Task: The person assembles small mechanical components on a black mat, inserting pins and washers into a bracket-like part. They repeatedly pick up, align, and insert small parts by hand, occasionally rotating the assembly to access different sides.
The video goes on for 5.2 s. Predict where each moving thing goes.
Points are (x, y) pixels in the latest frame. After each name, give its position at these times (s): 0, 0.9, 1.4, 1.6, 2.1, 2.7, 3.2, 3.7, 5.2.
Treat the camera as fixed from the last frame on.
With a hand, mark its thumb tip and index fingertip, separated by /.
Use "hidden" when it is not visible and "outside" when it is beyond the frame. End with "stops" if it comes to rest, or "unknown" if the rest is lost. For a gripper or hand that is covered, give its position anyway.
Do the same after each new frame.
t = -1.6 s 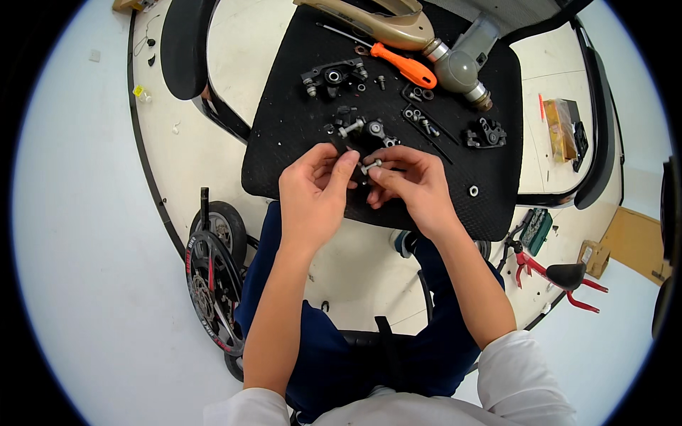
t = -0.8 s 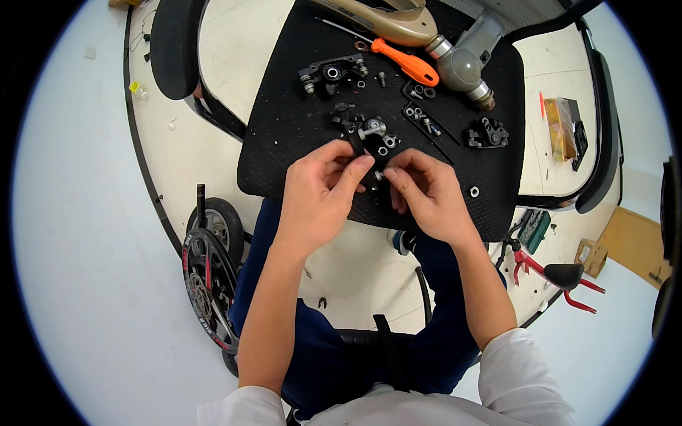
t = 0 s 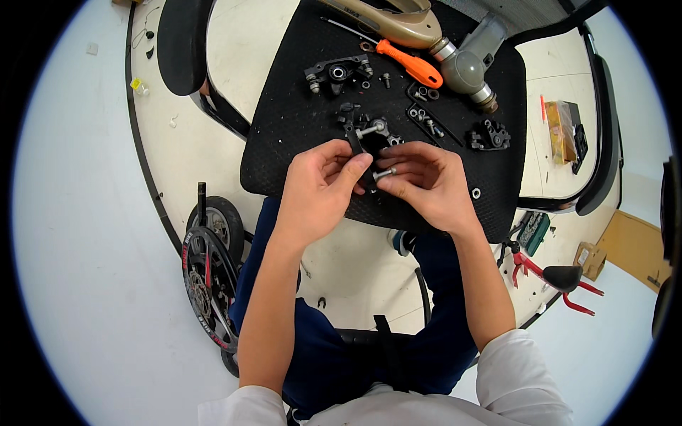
black brake mounting bracket: (361, 159) (361, 157) (362, 155) (367, 160) (409, 247) (435, 344) (382, 367) (370, 358) (322, 177)
long silver bolt with washer: (385, 174) (383, 170) (384, 166) (388, 175) (425, 255) hidden hidden hidden hidden
black office chair: (391, 122) (391, 122) (391, 122) (391, 122) (391, 122) (391, 122) (391, 122) (391, 122) (387, 107)
left hand: (368, 157)/(364, 167) (368, 156)/(365, 161) (368, 154)/(367, 158) (371, 154)/(370, 165) (412, 253)/(409, 247) (438, 352)/(436, 342) (379, 368)/(389, 361) (379, 370)/(374, 354) (327, 170)/(328, 176)
right hand: (384, 168)/(383, 165) (391, 170)/(387, 171) (393, 164)/(386, 170) (400, 171)/(389, 166) (425, 253)/(430, 252) (456, 341)/(456, 335) (402, 377)/(412, 367) (399, 351)/(400, 345) (462, 219)/(458, 224)

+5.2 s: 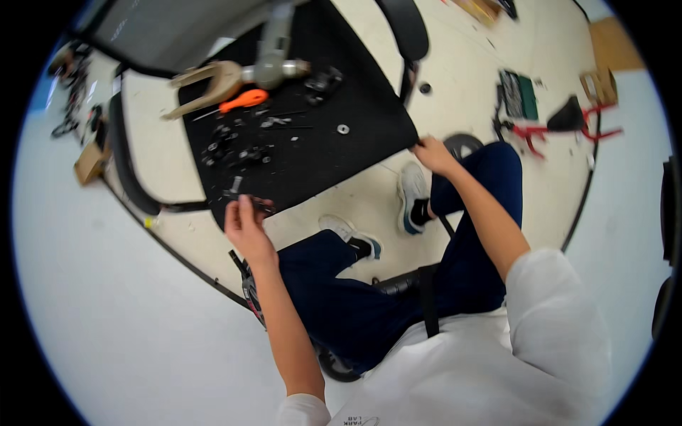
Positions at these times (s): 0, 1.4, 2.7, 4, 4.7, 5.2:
black brake mounting bracket: (245, 202) (249, 190) (252, 166) (252, 165) (256, 167) (253, 160)
black office chair: (293, 117) (320, 150) (273, 129) stops
left hand: (243, 197)/(250, 199) (241, 188)/(252, 188) (247, 164)/(259, 160) (245, 164)/(257, 162) (243, 175)/(244, 164) (243, 166)/(236, 158)
right hand: (409, 146)/(416, 152) (425, 158)/(429, 157) (307, 135)/(313, 130) (277, 160)/(270, 143) (279, 157)/(272, 144) (280, 155)/(269, 143)

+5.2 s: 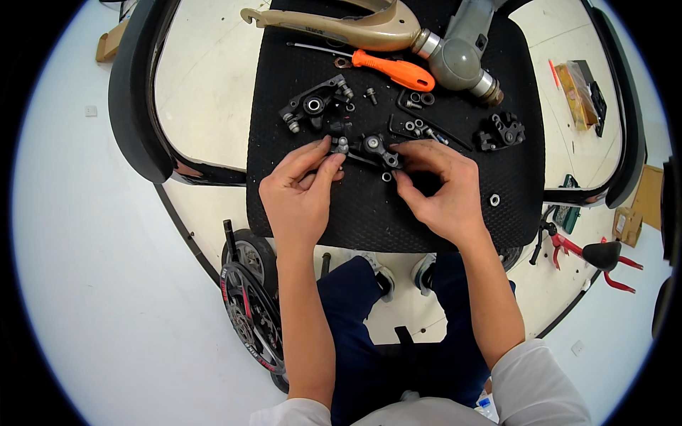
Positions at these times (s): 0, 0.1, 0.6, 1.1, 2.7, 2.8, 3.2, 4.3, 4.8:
black brake mounting bracket: (358, 158) (361, 157) (369, 147) (370, 147) (374, 156) (375, 156) (375, 159) stops
small socket-head bolt: (442, 140) hidden hidden hidden hidden hidden hidden (451, 159) (413, 151)
left hand: (337, 157)/(330, 138) (338, 156)/(330, 141) (336, 146)/(331, 141) (333, 145)/(333, 144) (338, 161)/(338, 147) (339, 160)/(338, 147) (340, 166)/(337, 150) (356, 171)/(331, 148) (354, 171)/(329, 154)
right hand: (402, 174)/(397, 150) (402, 170)/(399, 145) (408, 154)/(405, 135) (410, 147)/(404, 133) (416, 153)/(409, 134) (416, 152)/(409, 132) (416, 156)/(410, 138) (460, 173)/(459, 163) (427, 153)/(422, 144)

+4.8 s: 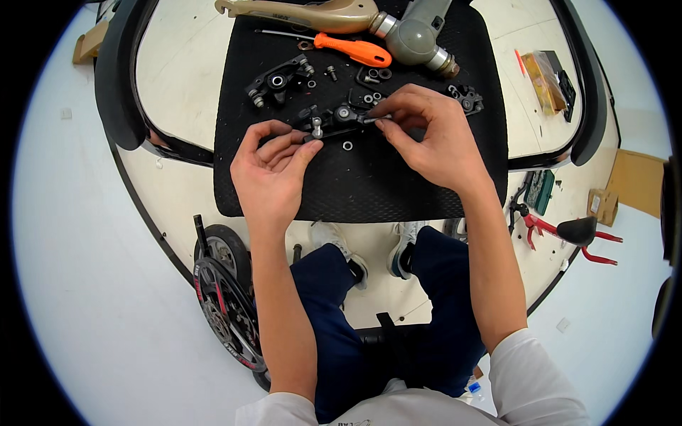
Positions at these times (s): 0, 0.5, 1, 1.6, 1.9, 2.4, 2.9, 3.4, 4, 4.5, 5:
black brake mounting bracket: (335, 134) (341, 135) (347, 138) (349, 132) (349, 132) (349, 131) (347, 130) (345, 130) (342, 129) (335, 130) (344, 131)
small socket-head bolt: (372, 120) (375, 115) (375, 119) (372, 117) (373, 117) hidden hidden hidden hidden (367, 158) (371, 123)
left hand: (316, 143)/(292, 128) (321, 148)/(302, 133) (324, 152)/(315, 138) (325, 146)/(319, 132) (324, 144)/(318, 130) (323, 140)/(319, 126) (324, 138)/(320, 124) (322, 137)/(318, 123) (320, 138)/(314, 124) (312, 138)/(309, 126) (314, 140)/(307, 130)
right hand: (386, 122)/(381, 113) (374, 120)/(389, 115) (382, 124)/(383, 114) (378, 121)/(380, 113) (379, 121)/(381, 113) (372, 118)/(380, 111) (372, 116)/(385, 112) (368, 111)/(385, 109) (370, 129)/(384, 133) (381, 161)/(389, 151) (380, 133)/(384, 119)

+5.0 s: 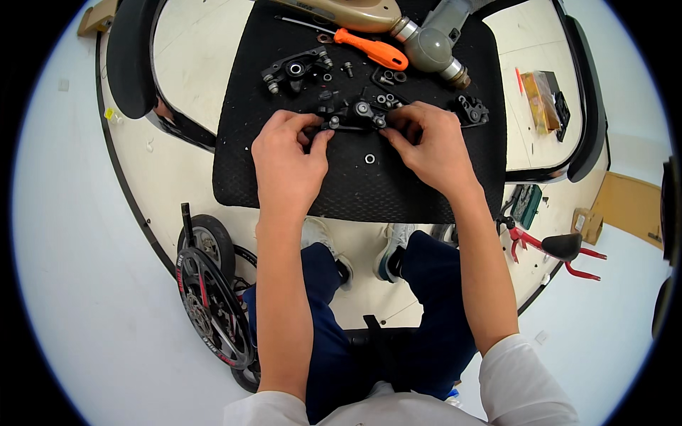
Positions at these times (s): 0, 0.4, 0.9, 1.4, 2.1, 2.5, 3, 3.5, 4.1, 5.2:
black brake mounting bracket: (353, 129) (352, 122) (346, 117) (347, 122) (342, 123) (343, 123) (335, 120) (333, 111) (335, 103) (345, 122)
black brake caliper: (360, 112) (357, 108) (350, 103) (348, 116) (345, 118) (345, 117) (339, 115) (345, 111) (342, 110) (349, 116)
small socket-head bolt: (380, 125) (380, 115) (373, 104) (370, 97) (365, 97) (364, 95) (359, 94) (357, 86) (347, 72) (363, 94)
small socket-head bolt: (402, 108) (402, 108) (402, 108) (402, 108) (402, 108) (402, 108) (402, 108) (402, 108) (411, 115) (380, 107)
left hand: (322, 135)/(316, 124) (319, 123)/(313, 110) (314, 116)/(309, 107) (316, 121)/(311, 110) (316, 137)/(312, 121) (314, 137)/(311, 121) (310, 136)/(305, 120) (313, 134)/(302, 117) (316, 113)/(305, 101) (319, 138)/(316, 125)
right hand: (389, 135)/(393, 122) (387, 130)/(391, 122) (380, 126)/(381, 103) (380, 128)/(375, 112) (379, 128)/(374, 104) (380, 125)/(377, 103) (422, 127)/(424, 117) (413, 119)/(412, 112) (418, 127)/(417, 115) (389, 118)/(386, 105)

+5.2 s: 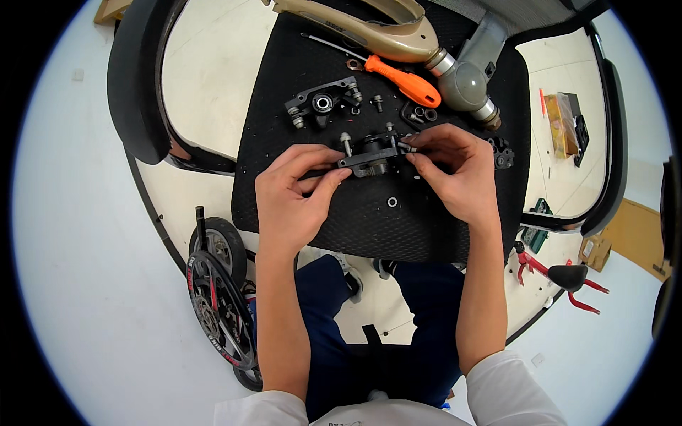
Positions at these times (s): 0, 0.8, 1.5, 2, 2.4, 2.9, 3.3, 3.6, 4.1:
black brake mounting bracket: (369, 158) (368, 165) (379, 164) (386, 158) (375, 167) (377, 165) stops
black brake caliper: (373, 152) (378, 142) (385, 143) (385, 150) (387, 144) (384, 147) (384, 148) (383, 137) (381, 138)
small socket-head bolt: (407, 148) (355, 169) (377, 166) (441, 147) (372, 169) (368, 170) stops
left hand: (341, 172)/(339, 158) (350, 177)/(350, 161) (368, 177)/(366, 161) (359, 175)/(357, 162) (360, 176)/(359, 161) (365, 179)/(364, 163) (364, 176)/(361, 163) (363, 176)/(361, 160) (357, 175)/(357, 160)
right hand: (414, 158)/(413, 144) (371, 173)/(367, 159) (390, 167)/(388, 154) (447, 150)/(450, 139) (387, 174)/(383, 160) (377, 169)/(390, 165) (370, 165)/(395, 167) (374, 169)/(382, 158) (369, 173)/(380, 165)

